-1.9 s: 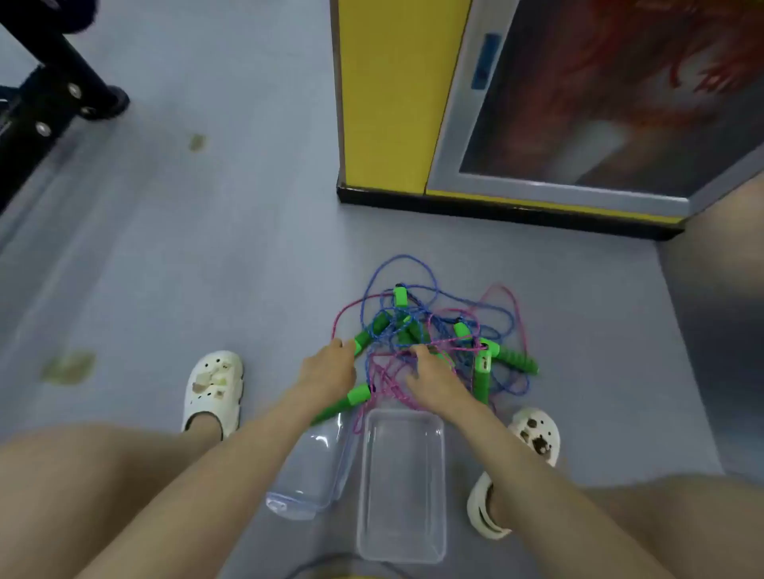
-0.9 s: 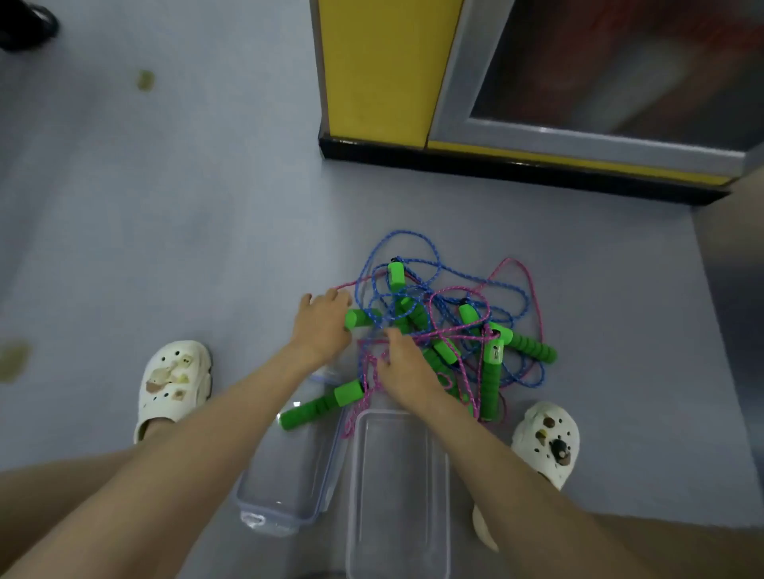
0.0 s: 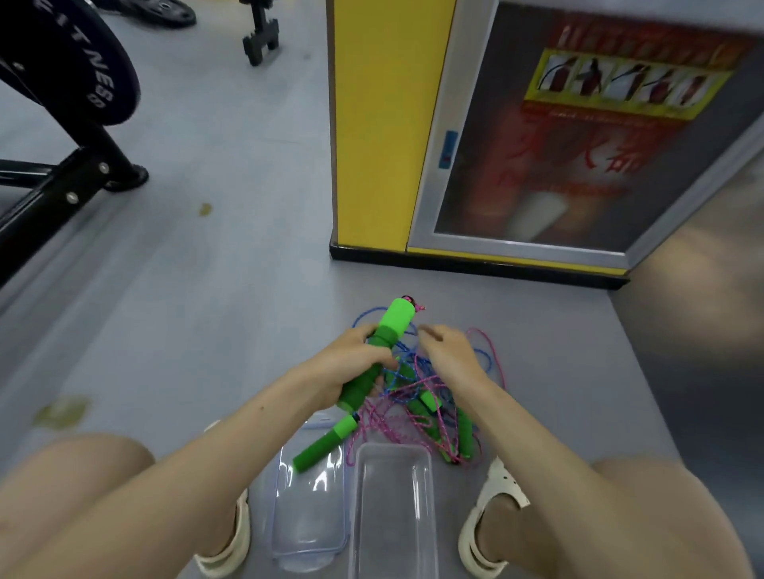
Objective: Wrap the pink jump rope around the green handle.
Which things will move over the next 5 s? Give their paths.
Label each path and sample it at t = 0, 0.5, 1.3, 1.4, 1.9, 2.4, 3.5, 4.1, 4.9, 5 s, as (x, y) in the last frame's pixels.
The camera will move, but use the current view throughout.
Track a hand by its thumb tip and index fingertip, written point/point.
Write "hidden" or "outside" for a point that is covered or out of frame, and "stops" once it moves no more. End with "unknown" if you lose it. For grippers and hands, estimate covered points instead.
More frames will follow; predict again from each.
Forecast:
pink jump rope with green handles: (378, 353) (347, 316) (363, 330) (371, 336) (381, 316) (358, 299) (373, 317) (352, 306) (380, 325) (379, 322)
left hand: (395, 368)/(398, 346) (369, 290)/(371, 301) (386, 336)/(388, 330) (394, 346)/(407, 342) (409, 305)/(439, 278) (374, 308)/(375, 284) (395, 311)/(413, 274) (373, 311)/(372, 301) (407, 308)/(439, 292) (400, 305)/(415, 281)
right hand: (418, 330)/(415, 325) (379, 336)/(379, 339) (393, 328)/(390, 333) (401, 316)/(396, 316) (402, 327)/(387, 325) (380, 354)/(377, 355) (380, 349)/(372, 350) (402, 307)/(401, 312) (413, 343)/(397, 340) (389, 351)/(381, 354)

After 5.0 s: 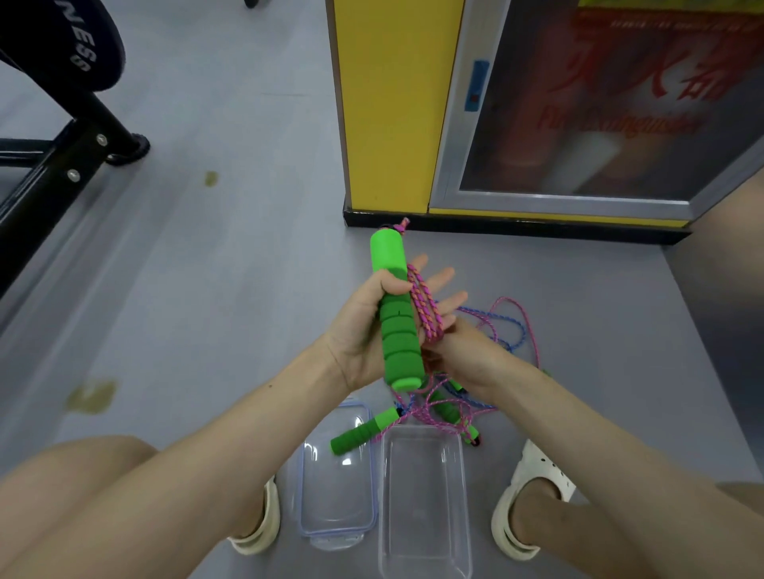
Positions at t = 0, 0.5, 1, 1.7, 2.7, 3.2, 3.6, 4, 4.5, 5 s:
pink jump rope with green handles: (400, 309) (363, 280) (377, 333) (385, 290) (375, 337) (381, 294) (365, 297) (369, 338) (386, 307) (343, 267)
left hand: (424, 293)/(442, 258) (383, 294)/(389, 269) (398, 339)/(432, 342) (410, 302)/(434, 229) (395, 359)/(439, 344) (403, 300)/(428, 247) (381, 324)/(394, 255) (380, 361)/(411, 344) (409, 312)/(447, 276) (370, 285)/(365, 252)
right hand: (413, 340)/(403, 344) (408, 354)/(419, 364) (428, 279)/(422, 288) (390, 333)/(385, 366) (426, 276)/(420, 285) (398, 335)/(387, 346) (406, 359)/(416, 361) (418, 295)/(414, 297) (408, 325)/(392, 327) (398, 343)/(403, 353)

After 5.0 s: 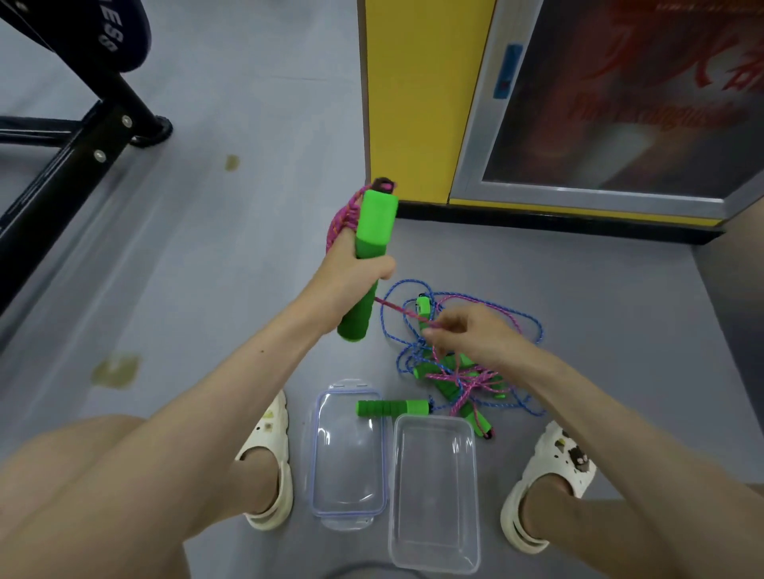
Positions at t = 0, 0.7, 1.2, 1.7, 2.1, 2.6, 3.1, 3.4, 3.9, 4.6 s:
pink jump rope with green handles: (368, 253) (407, 335) (412, 300) (376, 276) (379, 273) (409, 337) (406, 302) (378, 282) (363, 277) (416, 330)
left hand: (395, 272)/(391, 239) (419, 355)/(464, 348) (439, 304)/(491, 265) (404, 288)/(407, 254) (407, 299)/(400, 261) (422, 357)/(456, 345) (424, 292)/(462, 274) (396, 274)/(415, 240) (387, 287)/(395, 257) (437, 348)/(473, 342)
right hand: (419, 332)/(425, 342) (438, 293)/(430, 291) (436, 305)/(422, 308) (412, 350)/(409, 351) (436, 346)/(454, 354) (456, 279)/(451, 282) (421, 323)/(411, 333) (402, 364)/(400, 369) (439, 297)/(440, 303) (453, 287)/(453, 286)

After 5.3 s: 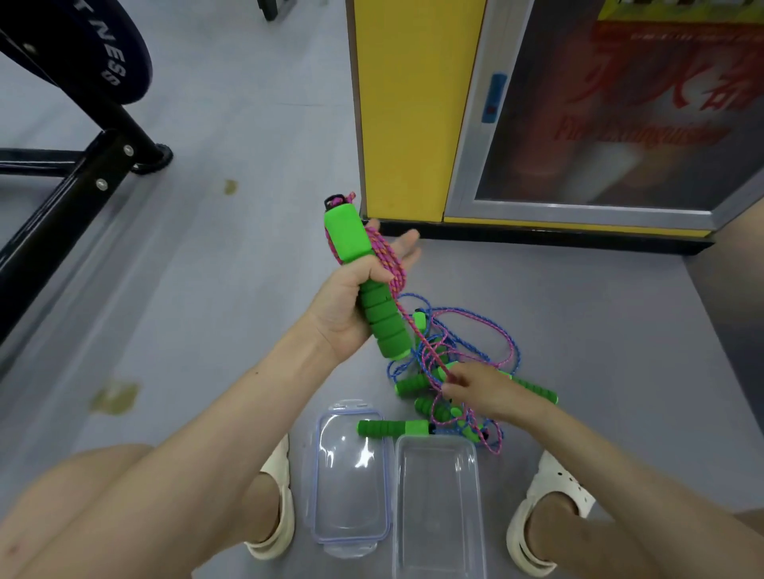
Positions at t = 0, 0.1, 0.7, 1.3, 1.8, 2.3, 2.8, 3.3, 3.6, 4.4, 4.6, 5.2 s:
pink jump rope with green handles: (371, 278) (365, 285) (401, 296) (400, 312) (386, 302) (414, 343) (428, 344) (410, 313) (399, 313) (423, 365) (432, 399) (438, 511)
left hand: (396, 279)/(404, 225) (388, 282)/(394, 249) (431, 315)/(422, 294) (425, 328)/(437, 314) (403, 301)/(420, 284) (430, 365)/(470, 360) (458, 343)/(512, 326) (436, 326)/(453, 293) (404, 341)/(420, 296) (397, 382)/(412, 375) (422, 425)/(453, 400) (423, 531)/(466, 497)
right hand: (440, 384)/(451, 396) (450, 365)/(453, 382) (491, 264)/(493, 279) (459, 301)/(472, 320) (460, 310)/(454, 338) (458, 305)/(467, 315) (452, 336)/(449, 361) (409, 371)/(407, 379) (423, 363)/(425, 368) (442, 320)/(448, 325) (451, 332)/(439, 366) (447, 431)/(455, 479)

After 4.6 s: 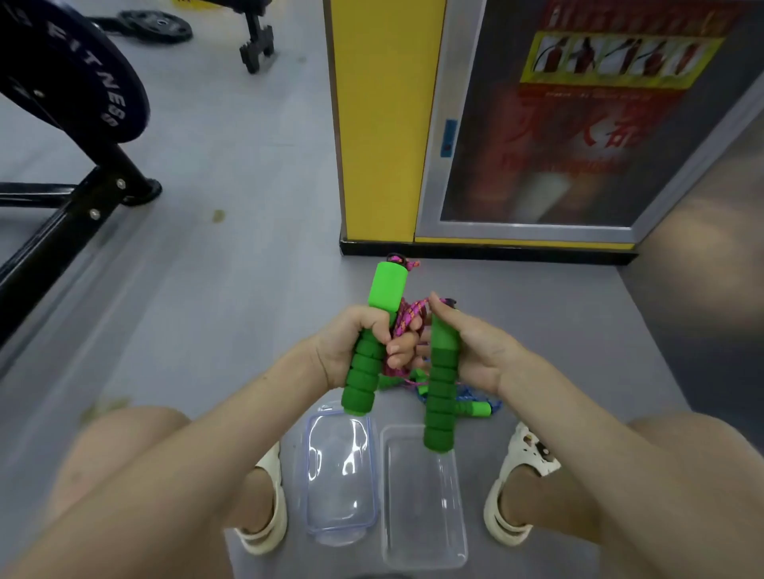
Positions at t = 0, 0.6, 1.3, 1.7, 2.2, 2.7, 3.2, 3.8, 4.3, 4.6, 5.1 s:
pink jump rope with green handles: (408, 343) (415, 417) (417, 378) (400, 368) (412, 397) (406, 396) (406, 395) (413, 396) (400, 389) (399, 381) (384, 363)
left hand: (401, 347)/(422, 336) (405, 423)/(435, 402) (375, 387)/(383, 375) (370, 332)/(364, 337) (423, 371)/(424, 370) (427, 396)/(420, 363) (430, 396)/(431, 378) (433, 405)/(432, 395) (420, 399)/(422, 396) (419, 389)/(423, 386) (400, 371)/(401, 360)
right hand: (421, 298)/(413, 326) (420, 366)/(427, 394) (419, 353)/(429, 354) (434, 339)/(440, 350) (424, 335)/(405, 349) (422, 334)/(404, 346) (418, 348)/(409, 353) (411, 347)/(410, 348) (450, 315)/(446, 305) (448, 309)/(411, 325) (420, 342)/(417, 345)

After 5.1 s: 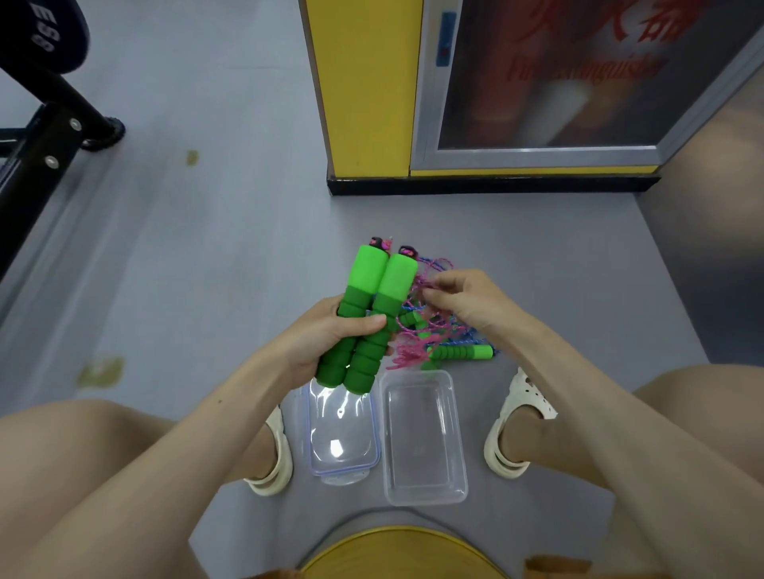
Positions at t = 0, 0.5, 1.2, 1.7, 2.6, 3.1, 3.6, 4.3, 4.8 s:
pink jump rope with green handles: (371, 318) (366, 309) (362, 309) (353, 304) (404, 298) (405, 321) (399, 321) (373, 295) (382, 293)
left hand: (388, 326)/(390, 313) (379, 308)/(388, 305) (376, 302)/(382, 299) (371, 296)/(375, 292) (372, 326)/(376, 279) (417, 299)/(406, 291) (418, 319)/(417, 325) (375, 324)/(360, 318) (361, 311)/(348, 301)
right hand: (412, 291)/(407, 296) (422, 291)/(418, 287) (428, 304)/(420, 293) (399, 307)/(402, 306) (386, 288)/(402, 330) (411, 273)/(418, 299) (402, 267)/(388, 300) (401, 320)/(405, 339) (397, 318)/(389, 336)

